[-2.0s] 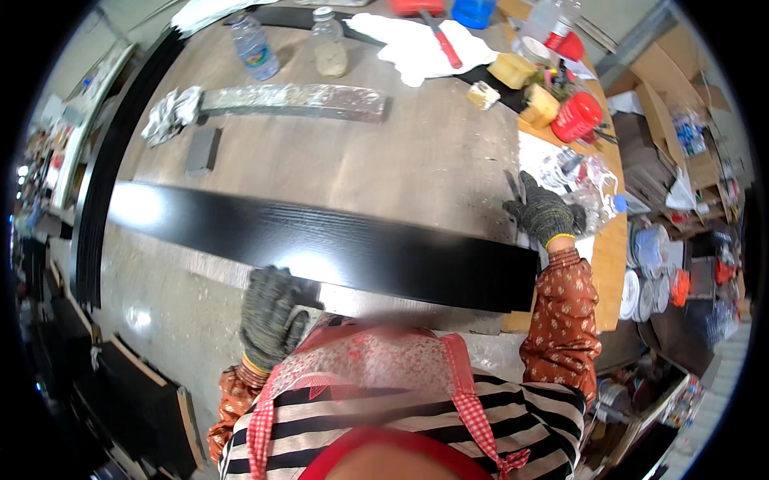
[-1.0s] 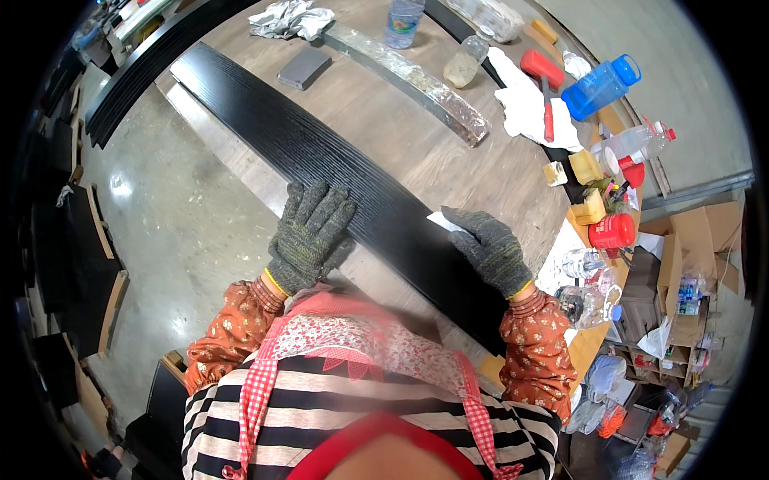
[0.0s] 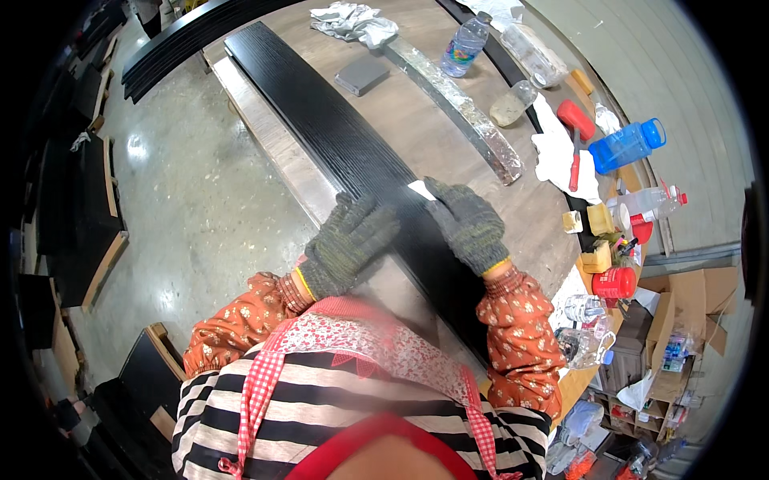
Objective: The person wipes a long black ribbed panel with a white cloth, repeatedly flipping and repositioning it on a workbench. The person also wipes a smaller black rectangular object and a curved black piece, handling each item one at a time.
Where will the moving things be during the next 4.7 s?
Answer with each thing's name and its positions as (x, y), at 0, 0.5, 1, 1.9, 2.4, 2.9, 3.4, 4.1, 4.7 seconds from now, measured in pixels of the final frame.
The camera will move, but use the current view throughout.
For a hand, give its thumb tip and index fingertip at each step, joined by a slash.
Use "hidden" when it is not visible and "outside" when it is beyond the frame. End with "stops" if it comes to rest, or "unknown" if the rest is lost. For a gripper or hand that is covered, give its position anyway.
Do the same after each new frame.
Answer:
small metal scraper blade: (421, 190) (396, 154) (354, 173) (376, 136) (343, 112) (302, 59) (320, 60) (412, 112) (491, 173)
left hand: (378, 260)/(396, 226) (327, 219)/(332, 183) (309, 211)/(313, 182) (348, 225)/(362, 197) (270, 79)/(271, 58) (275, 88)/(277, 61) (296, 105)/(306, 79) (248, 55)/(250, 45) (233, 46)/(239, 38)
right hand: (434, 207)/(432, 183) (403, 166)/(405, 146) (367, 186)/(363, 168) (382, 155)/(382, 136) (349, 124)/(358, 108) (304, 66)/(313, 58) (321, 59)/(329, 52) (386, 104)/(392, 89) (487, 179)/(499, 180)

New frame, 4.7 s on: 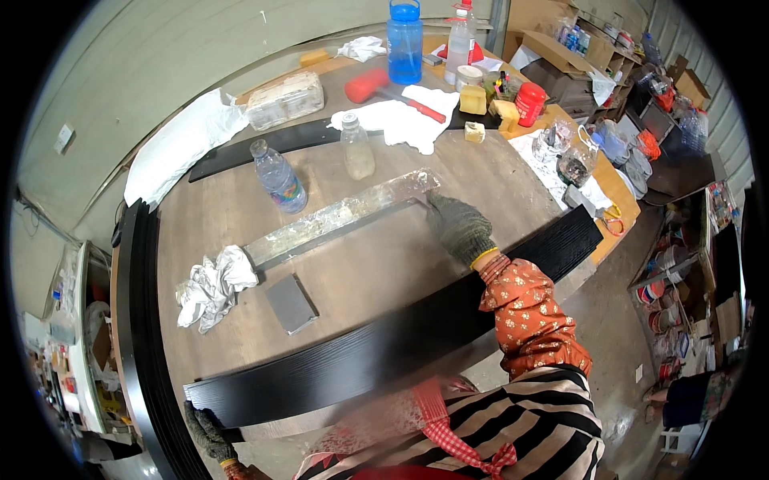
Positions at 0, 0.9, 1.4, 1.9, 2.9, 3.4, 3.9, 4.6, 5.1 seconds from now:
pale gray sanding block: (574, 198) hidden hidden hidden (177, 410) (159, 398) (174, 355) (218, 348) (324, 338)
left hand: (199, 412)/(189, 403) (336, 385)/(304, 351) (357, 400)/(330, 344) (317, 396)/(302, 354) (311, 394)/(285, 356) (240, 430)/(223, 406) (187, 428)/(183, 423) (231, 409)/(198, 380) (343, 390)/(329, 346)
right hand: (430, 210)/(430, 196) (570, 199)/(577, 190) (574, 177)/(576, 168) (551, 158)/(553, 135) (180, 415)/(163, 400) (166, 404)/(150, 390) (183, 364)/(169, 340) (214, 368)/(204, 334) (329, 381)/(321, 332)

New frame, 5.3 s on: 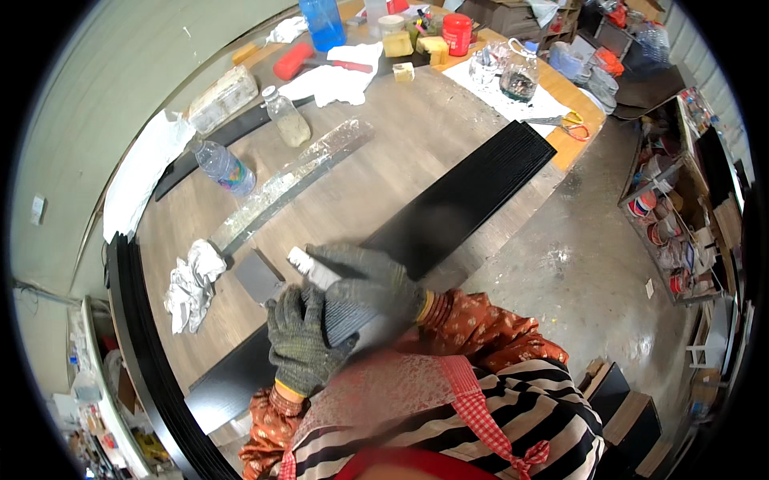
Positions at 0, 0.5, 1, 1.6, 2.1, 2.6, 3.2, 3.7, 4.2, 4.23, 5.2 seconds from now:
pale gray sanding block: (315, 269) (535, 125) (521, 125) (517, 122) (432, 180) (564, 123) (579, 164) (574, 157) (558, 167) (554, 172) (573, 149)
left hand: (351, 340)/(316, 292) (416, 291)/(401, 243) (402, 215)/(408, 208) (404, 218)/(417, 209) (432, 275)/(421, 206) (443, 267)/(433, 208) (423, 277)/(426, 217) (410, 281)/(417, 215) (415, 265)/(425, 210) (423, 262)/(428, 210) (444, 255)/(428, 205)
right hand: (330, 295)/(311, 252) (534, 148)/(539, 120) (523, 150)/(523, 126) (523, 141)/(519, 123) (459, 184)/(445, 156) (561, 130)/(565, 120) (575, 166)/(573, 150) (567, 169)/(577, 148) (540, 176)/(558, 160) (535, 182)/(552, 165) (562, 169)/(567, 145)

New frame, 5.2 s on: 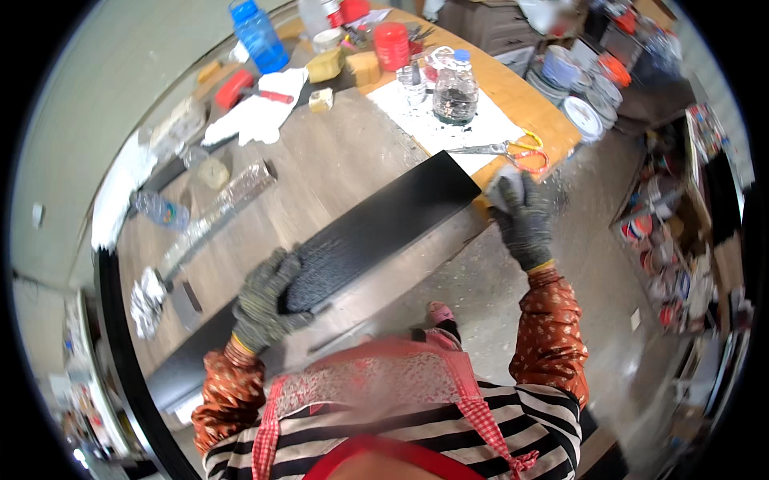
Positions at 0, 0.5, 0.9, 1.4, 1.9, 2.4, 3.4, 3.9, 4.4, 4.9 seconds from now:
pale gray sanding block: (505, 187) (501, 182) (474, 208) (459, 159) (502, 172) (461, 157) (260, 327) (161, 394) (347, 284) (241, 358)
left hand: (311, 311)/(294, 263) (288, 291)/(275, 259) unknown
right hand: (488, 212)/(494, 183) (501, 203)/(493, 186) (481, 227)/(471, 203) (464, 172)/(455, 143) (497, 201)/(490, 173) (470, 176)/(459, 146) (270, 346)/(247, 343) (169, 401)/(160, 401) (358, 316)/(329, 299) (244, 378)/(224, 372)

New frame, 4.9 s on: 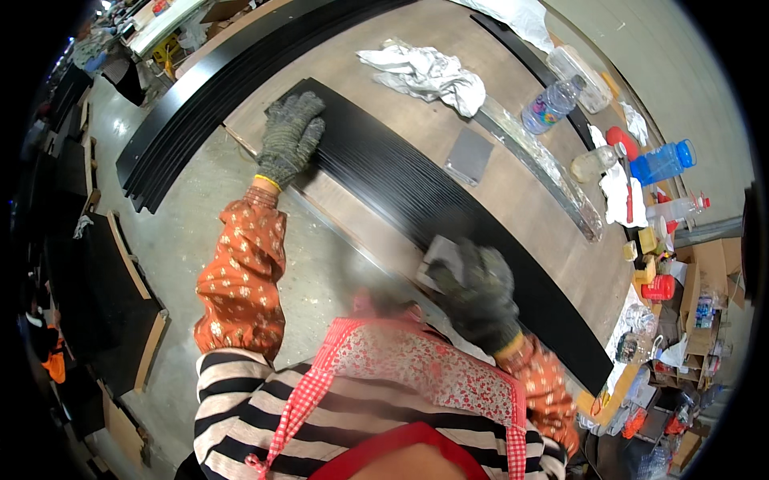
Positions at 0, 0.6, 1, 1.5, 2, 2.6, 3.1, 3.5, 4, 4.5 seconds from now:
long black ribbed panel: (451, 222) (451, 222) (451, 222) (451, 222) (482, 293) (483, 252) (466, 244) (467, 246) (440, 233) (454, 254)
crumpled white cloth: (424, 76) (424, 76) (424, 76) (424, 76) (424, 76) (424, 76) (424, 76) (424, 76) (414, 77) (422, 163)
pale gray sanding block: (442, 263) (437, 272) (572, 400) (605, 385) (611, 340) stops
left hand: (318, 127)/(319, 106) (302, 129)/(309, 107) (409, 218)/(439, 174) (437, 275)/(489, 233) (439, 297)/(494, 248) (450, 260)/(448, 218) (420, 236)/(418, 184) (431, 236)/(422, 192) (454, 96)/(443, 65) (465, 193)/(459, 155)
right hand: (438, 289)/(441, 264) (446, 294)/(443, 276) (556, 398)/(581, 394) (597, 385)/(614, 385) (531, 353)/(554, 309) (563, 283)/(575, 274) (552, 251)/(560, 251) (519, 271)/(527, 237) (451, 275)/(457, 224) (459, 250)/(462, 223)

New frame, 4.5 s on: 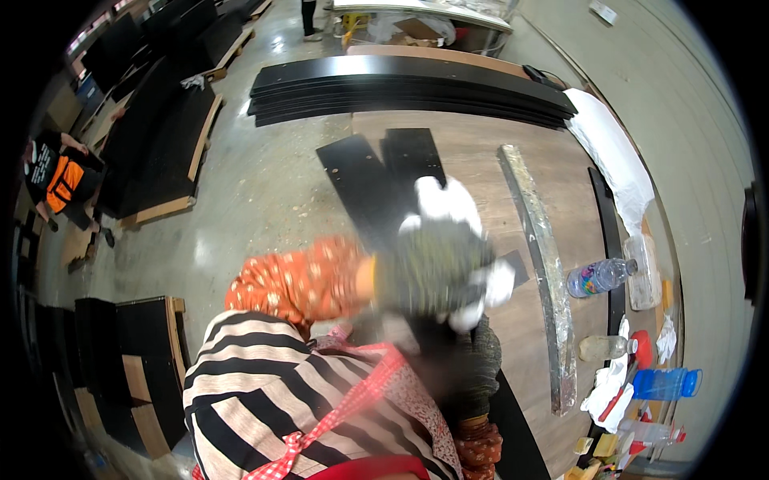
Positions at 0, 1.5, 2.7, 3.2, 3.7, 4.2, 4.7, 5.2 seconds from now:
long black ribbed panel: (433, 342) (430, 341) (442, 345) (415, 335) (420, 337) (417, 338) (427, 334) (430, 345)
crumpled white cloth: (457, 246) (434, 251) (468, 379) (551, 455) (568, 458) (580, 454) stops
left hand: (472, 290)/(487, 257) (424, 244)/(445, 195) (381, 297)/(441, 286) (330, 290)/(392, 275) (321, 281)/(380, 266) (307, 291)/(369, 270) (314, 313)/(381, 278) (338, 311)/(388, 293)
right hand: (438, 338)/(456, 319) (424, 343)/(508, 312) (443, 373)/(482, 357) (530, 442)/(558, 440) (558, 456)/(577, 457) (562, 479)/(584, 478) outside outside

